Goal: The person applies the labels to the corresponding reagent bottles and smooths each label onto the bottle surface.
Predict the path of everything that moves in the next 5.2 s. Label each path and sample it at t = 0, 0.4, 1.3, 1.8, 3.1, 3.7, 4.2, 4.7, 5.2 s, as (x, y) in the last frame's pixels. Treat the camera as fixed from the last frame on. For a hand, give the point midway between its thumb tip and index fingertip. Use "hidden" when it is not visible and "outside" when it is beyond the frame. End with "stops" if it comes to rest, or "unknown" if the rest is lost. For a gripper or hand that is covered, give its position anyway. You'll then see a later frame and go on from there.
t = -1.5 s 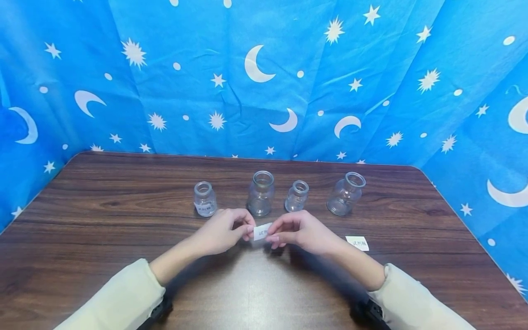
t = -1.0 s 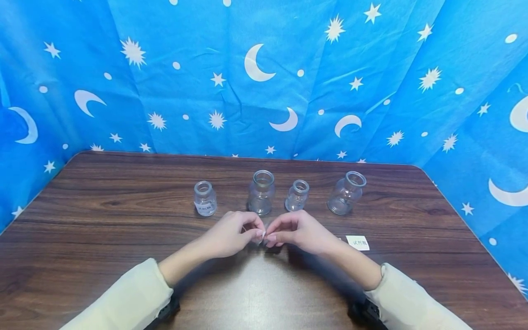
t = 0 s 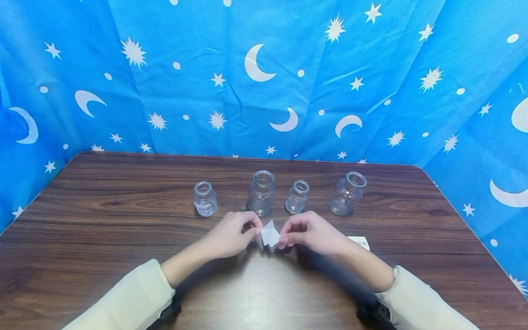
white handwritten label: (274, 237) (288, 243) (288, 231) (278, 226) (273, 224) (276, 226) (268, 216) (264, 213) (265, 211)
white label backing paper: (267, 233) (259, 237) stops
left hand: (263, 233) (256, 233) (257, 231) (273, 232) (273, 227) (271, 228) (264, 217) (260, 214) (260, 212)
right hand: (284, 240) (303, 244) (304, 235) (290, 230) (282, 228) (285, 228) (279, 219) (275, 216) (274, 213)

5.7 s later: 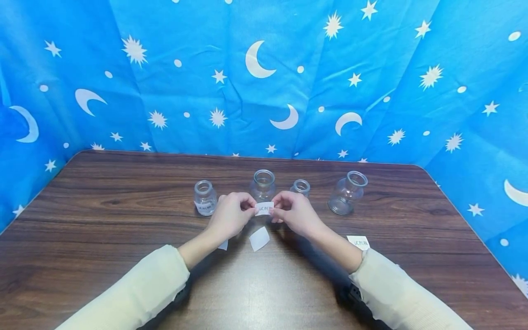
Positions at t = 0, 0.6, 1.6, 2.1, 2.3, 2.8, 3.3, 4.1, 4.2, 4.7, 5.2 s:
left hand: (260, 209) (259, 208) (255, 191) (253, 193) (253, 193) (253, 193) (252, 193) (253, 195) stops
right hand: (275, 210) (278, 201) (275, 192) stops

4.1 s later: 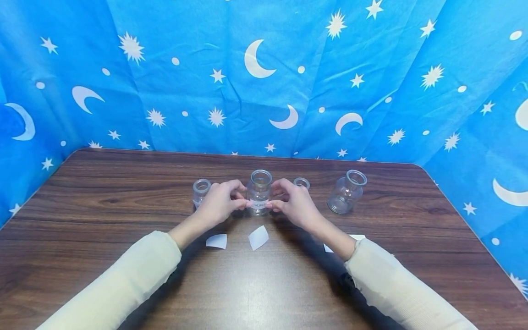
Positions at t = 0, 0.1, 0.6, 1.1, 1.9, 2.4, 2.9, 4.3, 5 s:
left hand: (253, 198) (253, 200) (254, 202) (251, 202) (276, 227) (313, 244) (325, 243) (330, 248) (329, 247)
right hand: (272, 196) (272, 196) (273, 196) (275, 198) (335, 235) (338, 241) (340, 244) (342, 246) (345, 248)

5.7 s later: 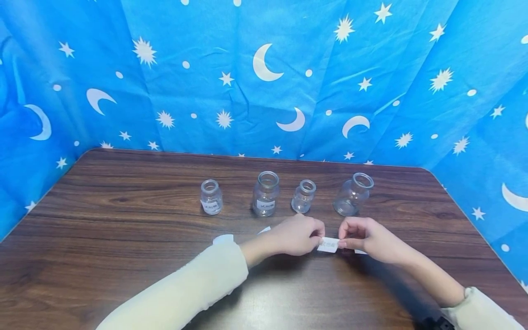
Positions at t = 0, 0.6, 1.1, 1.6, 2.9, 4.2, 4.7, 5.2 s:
white handwritten label: (328, 245) (315, 232) (310, 232) (308, 231) (303, 231) (337, 234) (333, 232) (324, 224)
white label backing paper: (328, 246) (315, 232) (310, 232) (308, 231) (302, 233) (309, 243) stops
left hand: (323, 241) (309, 226) (303, 223) (299, 224) (304, 227) (301, 237) (301, 235) (310, 220)
right hand: (342, 243) (328, 227) (322, 226) (319, 226) (310, 230) (351, 235) (347, 232) (338, 225)

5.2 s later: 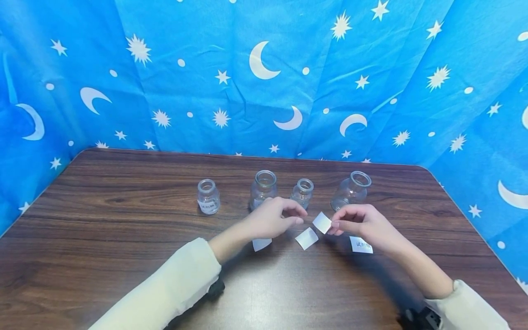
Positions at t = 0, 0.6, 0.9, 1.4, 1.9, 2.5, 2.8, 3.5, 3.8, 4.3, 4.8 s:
white handwritten label: (322, 223) (311, 221) (308, 217) (307, 217) (310, 217) (307, 215) (305, 211) stops
left hand: (308, 219) (310, 222) (310, 222) (310, 221) (307, 220) (301, 214) (300, 211) (298, 204) (297, 200) (299, 203) (301, 202)
right hand: (336, 224) (319, 218) (317, 219) (317, 219) (319, 219) (317, 217) (318, 213) (315, 210) stops

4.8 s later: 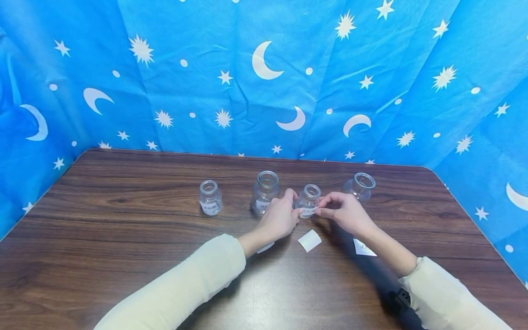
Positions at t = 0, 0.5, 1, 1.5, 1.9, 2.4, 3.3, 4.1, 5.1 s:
left hand: (304, 204) (304, 203) (303, 204) (304, 205) (304, 206) (309, 210) (309, 215) (308, 215) (320, 230)
right hand: (321, 210) (320, 205) (319, 204) (318, 205) (317, 205) (320, 208) (320, 210) (320, 209) (346, 223)

